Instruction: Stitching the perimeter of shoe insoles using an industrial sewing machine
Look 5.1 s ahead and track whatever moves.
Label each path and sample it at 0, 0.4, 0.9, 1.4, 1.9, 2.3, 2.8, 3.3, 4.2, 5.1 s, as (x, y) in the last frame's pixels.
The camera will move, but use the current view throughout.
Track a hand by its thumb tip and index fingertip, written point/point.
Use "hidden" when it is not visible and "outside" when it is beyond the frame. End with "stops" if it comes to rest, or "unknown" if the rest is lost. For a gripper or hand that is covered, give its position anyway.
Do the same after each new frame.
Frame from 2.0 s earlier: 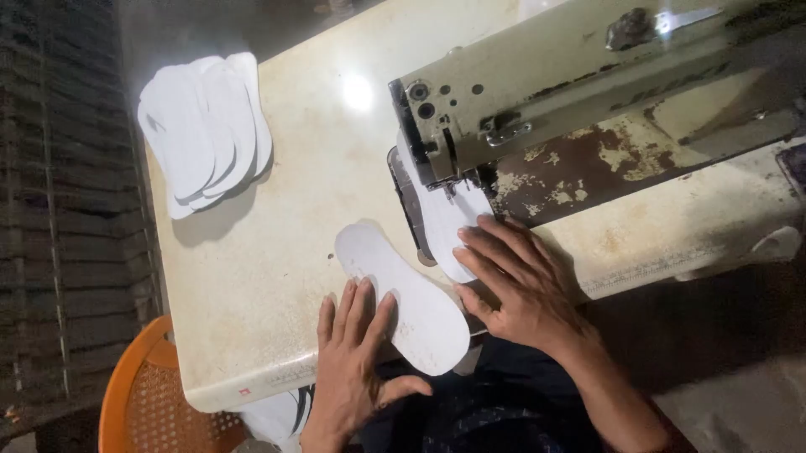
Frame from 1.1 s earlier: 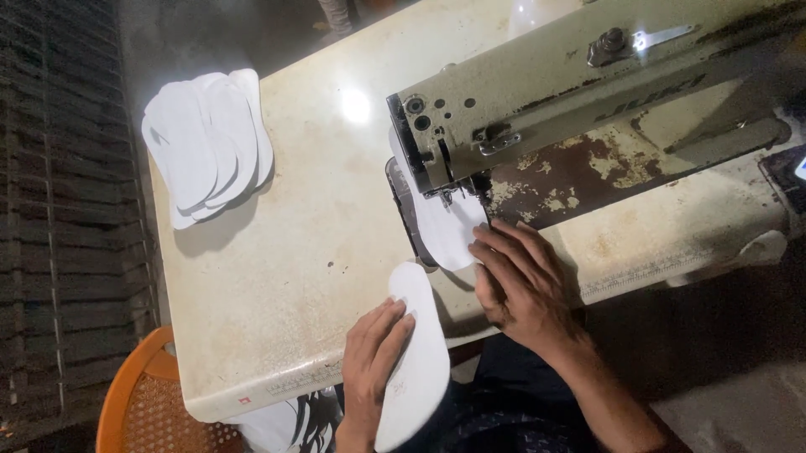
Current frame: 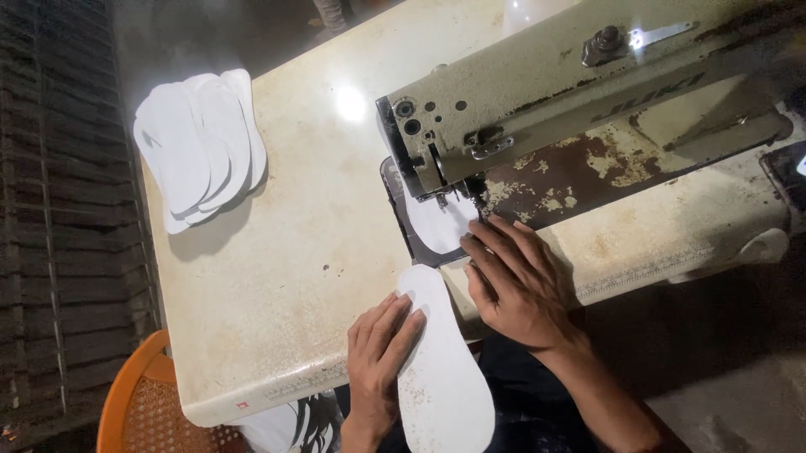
white shoe insole: (428, 195) (427, 183) (431, 139) (431, 139) (431, 139) (431, 139) (431, 139) (431, 139) (306, 170) (184, 149)
white insole with brown specks: (441, 360) (455, 353) (469, 338) (473, 323) (477, 310) (478, 306) (473, 282) (475, 274) (457, 257) (441, 237)
left hand: (431, 349)/(418, 313) (437, 336)/(432, 305) (455, 323)/(448, 286) (450, 308)/(449, 275) (437, 299)/(443, 276) (442, 297)/(443, 272) (445, 287)/(442, 256) (396, 236)/(409, 208) (289, 232)/(292, 208) (141, 386)/(112, 374)
right hand: (468, 264)/(462, 238) (471, 262)/(466, 235) (494, 269)/(467, 244) (477, 285)/(467, 274) (473, 287)/(472, 268) (475, 292)/(474, 262) (469, 318)/(485, 260) (479, 296)/(488, 267) (472, 347)/(471, 285) (442, 318)/(455, 282)

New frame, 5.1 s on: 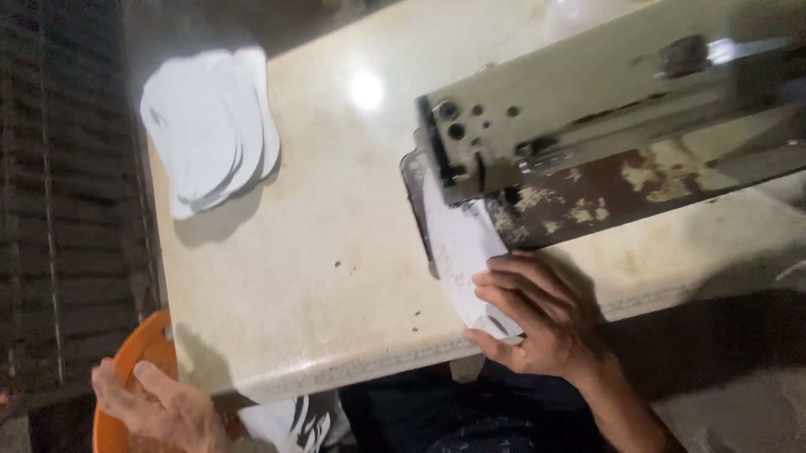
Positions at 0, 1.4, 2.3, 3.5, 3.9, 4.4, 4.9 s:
white insole with brown specks: (466, 245) (443, 217) (452, 209) (457, 204) (454, 202) (455, 187) (448, 173)
white shoe insole: hidden (255, 415) hidden (360, 306) (378, 319) stops
left hand: (141, 377)/(112, 364) (280, 413)/(251, 415) unknown
right hand: (463, 332)/(479, 294) (460, 291)/(467, 276) (467, 288)/(474, 260) (491, 275)/(496, 258) (483, 275)/(493, 252) (480, 278)/(494, 248) (473, 283)/(492, 243)

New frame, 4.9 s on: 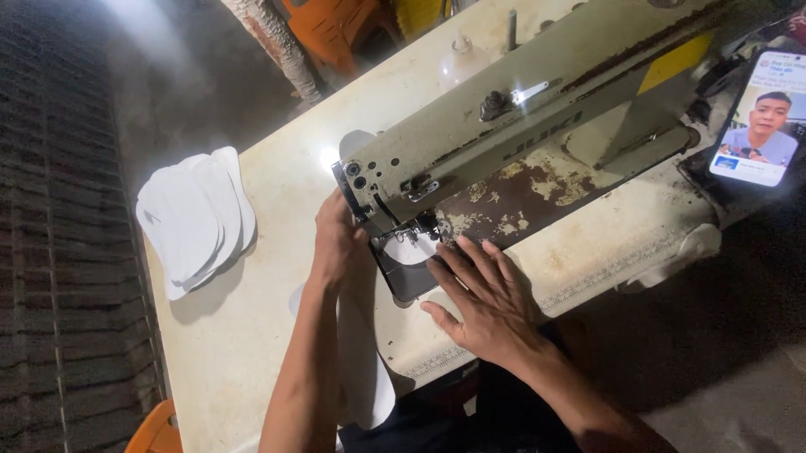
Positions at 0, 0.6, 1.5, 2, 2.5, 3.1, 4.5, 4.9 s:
white insole with brown specks: (390, 216) (380, 196) (358, 192) (340, 190) (321, 223) (405, 308) (416, 300) (412, 294)
left hand: (363, 214)/(370, 187) (371, 193)/(360, 173) (347, 184)/(325, 169) (325, 197)/(324, 190) (315, 243)/(255, 208) (450, 365)/(372, 338) (351, 360)/(342, 336) (361, 349)/(351, 327)
right hand: (422, 303)/(430, 266) (423, 301)/(430, 263) (429, 301)/(433, 265) (429, 301)/(435, 268) (431, 300)/(436, 269) (440, 317)/(424, 283) (454, 336)/(431, 277) (451, 334)/(428, 275)

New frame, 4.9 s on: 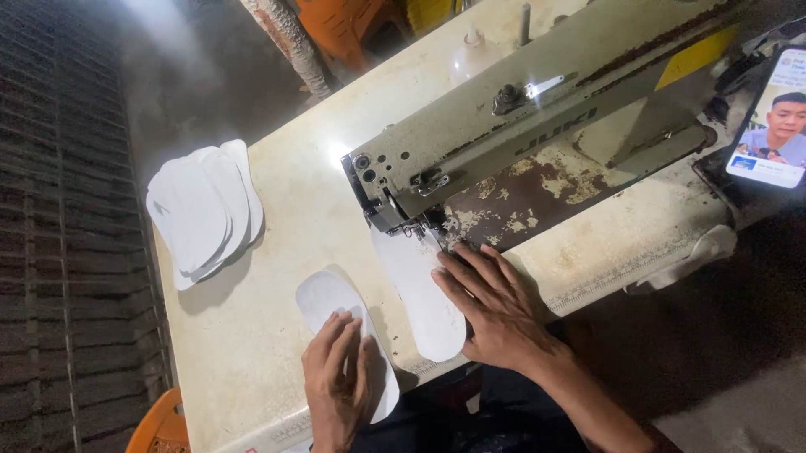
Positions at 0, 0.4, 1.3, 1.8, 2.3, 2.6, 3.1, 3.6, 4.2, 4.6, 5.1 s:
white insole with brown specks: (418, 289) (416, 280) (410, 263) (400, 252) (394, 242) (390, 236) (381, 232) (379, 220) (374, 214) (369, 217) (362, 228)
white shoe insole: (350, 341) (329, 337) (309, 340) stops
left hand: (367, 343)/(357, 321) (356, 343)/(344, 320) (389, 261)/(387, 232) (392, 264)/(389, 238) (392, 262)/(389, 234) (392, 262)/(389, 232) (390, 260)/(389, 231) (391, 257)/(384, 225) (379, 223)/(384, 191) (380, 228)/(374, 196) (383, 235)/(362, 207)
right hand: (457, 330)/(435, 271) (427, 365)/(431, 270) (424, 340)/(431, 264) (423, 325)/(425, 268) (424, 320)/(424, 282) (423, 320)/(423, 274) (420, 318)/(421, 268) (416, 313)/(420, 256) stops

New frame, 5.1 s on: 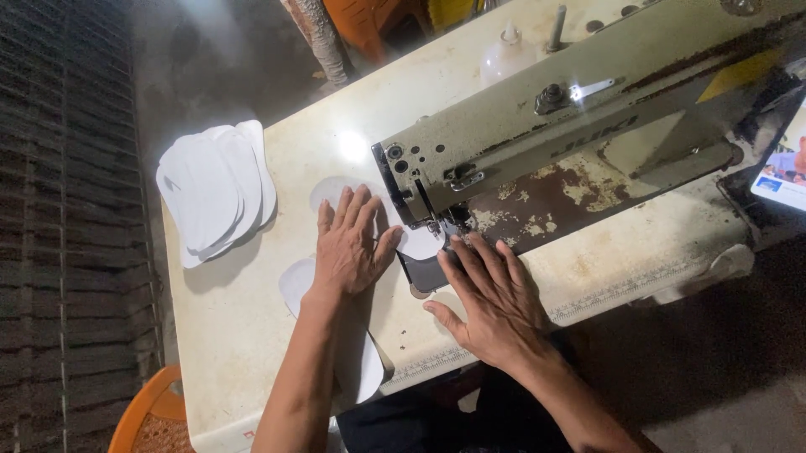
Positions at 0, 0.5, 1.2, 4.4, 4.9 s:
white insole with brown specks: (379, 220) (378, 237) (369, 253) (494, 253) (453, 245)
left hand: (400, 229)/(380, 199) (388, 255)/(361, 222) (371, 282)/(351, 249) unknown
right hand: (428, 307)/(439, 256) (429, 307)/(441, 258) (431, 309)/(441, 261) (457, 313)/(465, 291) (452, 306)/(455, 282)

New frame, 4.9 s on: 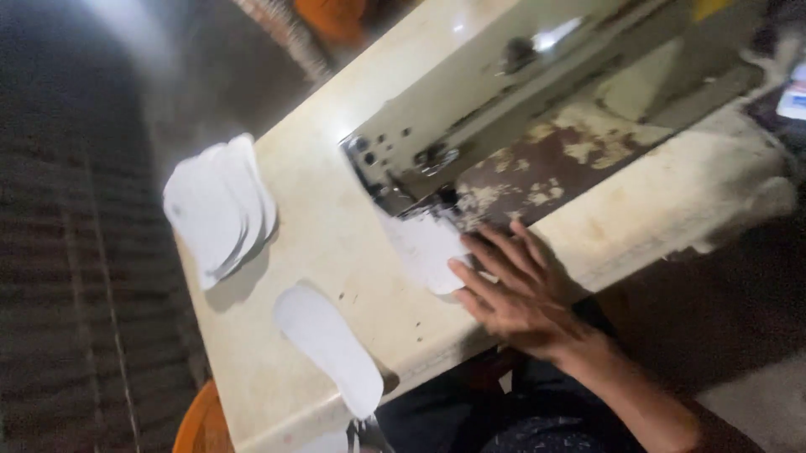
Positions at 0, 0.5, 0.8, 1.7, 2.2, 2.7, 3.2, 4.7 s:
white insole with brown specks: (421, 239) (354, 245) (296, 260) (296, 260) (296, 260) (295, 221) (294, 202) (124, 215)
white shoe insole: (331, 346) (365, 351) (418, 383) (459, 338) (457, 325) (452, 324) (445, 307) (446, 301)
left hand: (390, 411)/(352, 368) (409, 399)/(389, 369) (436, 433)/(439, 398) (444, 334)/(437, 297) (427, 316)/(414, 278) (403, 258)/(398, 227) (399, 241)/(393, 215) (192, 264)/(197, 255)
right hand: (455, 295)/(455, 269) (452, 295)/(441, 262) (454, 366)/(433, 309) (473, 339)/(449, 301) (470, 328)/(447, 287) (471, 321)/(446, 283) (466, 314)/(441, 273) (466, 279)/(443, 269)

